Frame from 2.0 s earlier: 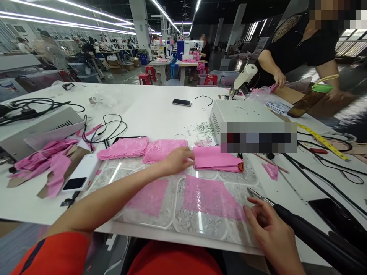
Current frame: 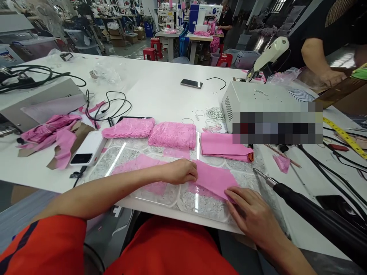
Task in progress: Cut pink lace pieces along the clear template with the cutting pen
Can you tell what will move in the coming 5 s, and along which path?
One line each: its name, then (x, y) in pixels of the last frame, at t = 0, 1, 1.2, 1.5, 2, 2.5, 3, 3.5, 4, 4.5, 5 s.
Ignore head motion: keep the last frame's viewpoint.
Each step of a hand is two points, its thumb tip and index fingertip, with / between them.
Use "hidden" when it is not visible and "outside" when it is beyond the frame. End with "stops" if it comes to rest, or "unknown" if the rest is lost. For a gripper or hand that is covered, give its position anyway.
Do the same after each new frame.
smooth pink fabric piece: hidden (216, 173) (200, 174) (155, 173) (157, 176) (157, 175) (160, 176) (152, 174) (155, 175) (157, 175) (144, 166)
sheer pink lace piece: hidden hidden hidden hidden hidden hidden hidden hidden hidden (175, 175) (218, 183)
left hand: (194, 178)/(192, 187) (191, 179)/(191, 184) (189, 170)/(189, 177) (151, 145)/(158, 165) (158, 165)/(152, 174) (139, 172)/(143, 172) (144, 177)/(147, 176) (140, 172)/(143, 175) (141, 173)/(143, 176) (139, 174)/(142, 177) (179, 190)/(182, 182)
right hand: (229, 201)/(223, 191) (237, 173)/(229, 167) (210, 158)/(201, 155) (156, 165)/(145, 166) (156, 174)/(151, 176) (162, 181)/(161, 178) (163, 176)/(161, 179) (161, 177)/(161, 178) (161, 180)/(159, 180) (182, 168)/(185, 172) (243, 176)/(242, 177)

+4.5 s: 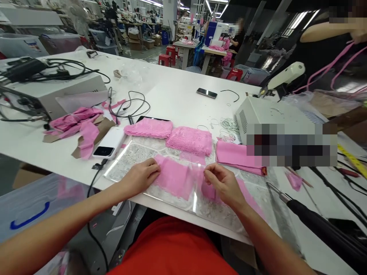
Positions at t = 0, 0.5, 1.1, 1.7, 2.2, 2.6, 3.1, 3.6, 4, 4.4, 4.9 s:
black cutting pen: (324, 231) (324, 231) (324, 231) (324, 231) (324, 231) (324, 231) (324, 231) (324, 231) (324, 231) (324, 231) (353, 250)
smooth pink fabric piece: (171, 176) (161, 165) stops
sheer pink lace piece: (194, 178) (231, 191) (235, 182) (236, 190) (234, 193) (234, 193) (232, 193) (236, 196) stops
left hand: (158, 172)/(159, 175) (198, 193)/(200, 185) (231, 167)/(231, 170) (220, 193)/(217, 194) (219, 189)/(216, 191) (217, 185)/(215, 189) (217, 186)/(218, 190) (233, 203)/(249, 199) (232, 201)/(249, 194) (232, 200)/(246, 193) unknown
right hand: (205, 171)/(206, 176) (262, 187)/(259, 189) (268, 184)/(264, 186) (271, 201)/(268, 202) (269, 213)/(268, 212) (269, 216)/(267, 213) (275, 223)/(274, 215) (282, 231)/(275, 219) (279, 231)/(274, 217) (279, 230)/(274, 213) (315, 229)/(344, 229)

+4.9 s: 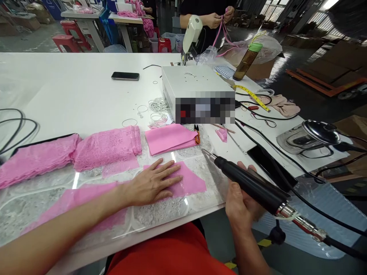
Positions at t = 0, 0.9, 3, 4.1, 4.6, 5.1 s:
black cutting pen: (252, 185) (295, 195) hidden hidden hidden (217, 201)
right hand: (231, 183)/(248, 168) (283, 191)/(263, 178) unknown

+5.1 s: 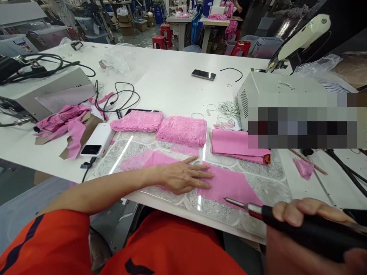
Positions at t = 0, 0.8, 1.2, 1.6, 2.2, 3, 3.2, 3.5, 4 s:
black cutting pen: (324, 234) (283, 216) (276, 211) (249, 206) (209, 206) (206, 203) (207, 204) (206, 203) (211, 201)
left hand: (194, 187)/(210, 188) (194, 189)/(210, 190) (195, 187)/(210, 187) (161, 182)/(172, 182) (153, 185)/(165, 177) (152, 189)/(164, 183) (152, 190)/(164, 183) (152, 194)/(164, 184) (153, 198)/(165, 186)
right hand: (344, 250)/(311, 214) (267, 211)/(250, 192) (263, 211)/(250, 197) (247, 209)/(234, 188) (205, 208)/(197, 186) (205, 208)/(196, 187) (206, 209)/(197, 186) (205, 207)/(196, 186) (213, 209)/(202, 184)

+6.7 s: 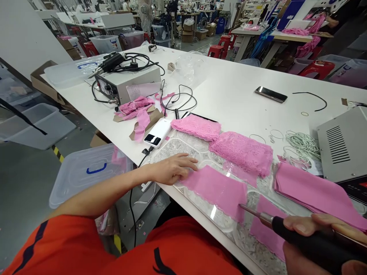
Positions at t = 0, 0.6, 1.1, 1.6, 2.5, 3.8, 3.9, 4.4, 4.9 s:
black cutting pen: (327, 251) hidden hidden hidden (235, 204) (285, 177) (284, 176) (282, 176) outside
left hand: (181, 173)/(184, 183) (175, 173)/(192, 181) (176, 174)/(191, 182) (176, 174)/(192, 181) (178, 176)/(191, 182) (201, 180)/(209, 179) (201, 180)/(209, 179) (200, 179)/(209, 180) (217, 191)/(227, 191)

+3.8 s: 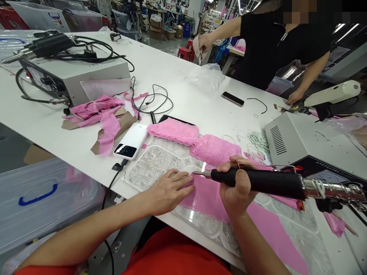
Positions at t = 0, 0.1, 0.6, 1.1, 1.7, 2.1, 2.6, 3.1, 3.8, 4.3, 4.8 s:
black cutting pen: (264, 182) (263, 181) (262, 181) (337, 209) (348, 212) (338, 208) (340, 209) (339, 211) (352, 216) (340, 211) (339, 208)
left hand: (186, 191)/(195, 188) (187, 191)/(195, 188) (186, 191)/(194, 189) (204, 200)/(213, 198) (221, 198)/(223, 195) (223, 198)/(226, 196) (222, 198)/(225, 196) (221, 198)/(225, 195) (226, 199)/(231, 194) stops
right hand: (238, 170)/(238, 164) (237, 170)/(237, 164) (235, 169)/(235, 166) (306, 189)/(300, 183) (311, 191)/(304, 186) (317, 191)/(300, 184) (310, 191)/(300, 186) (307, 192)/(299, 186) (317, 194)/(310, 188) (306, 190)/(304, 185) (300, 186)/(297, 186)

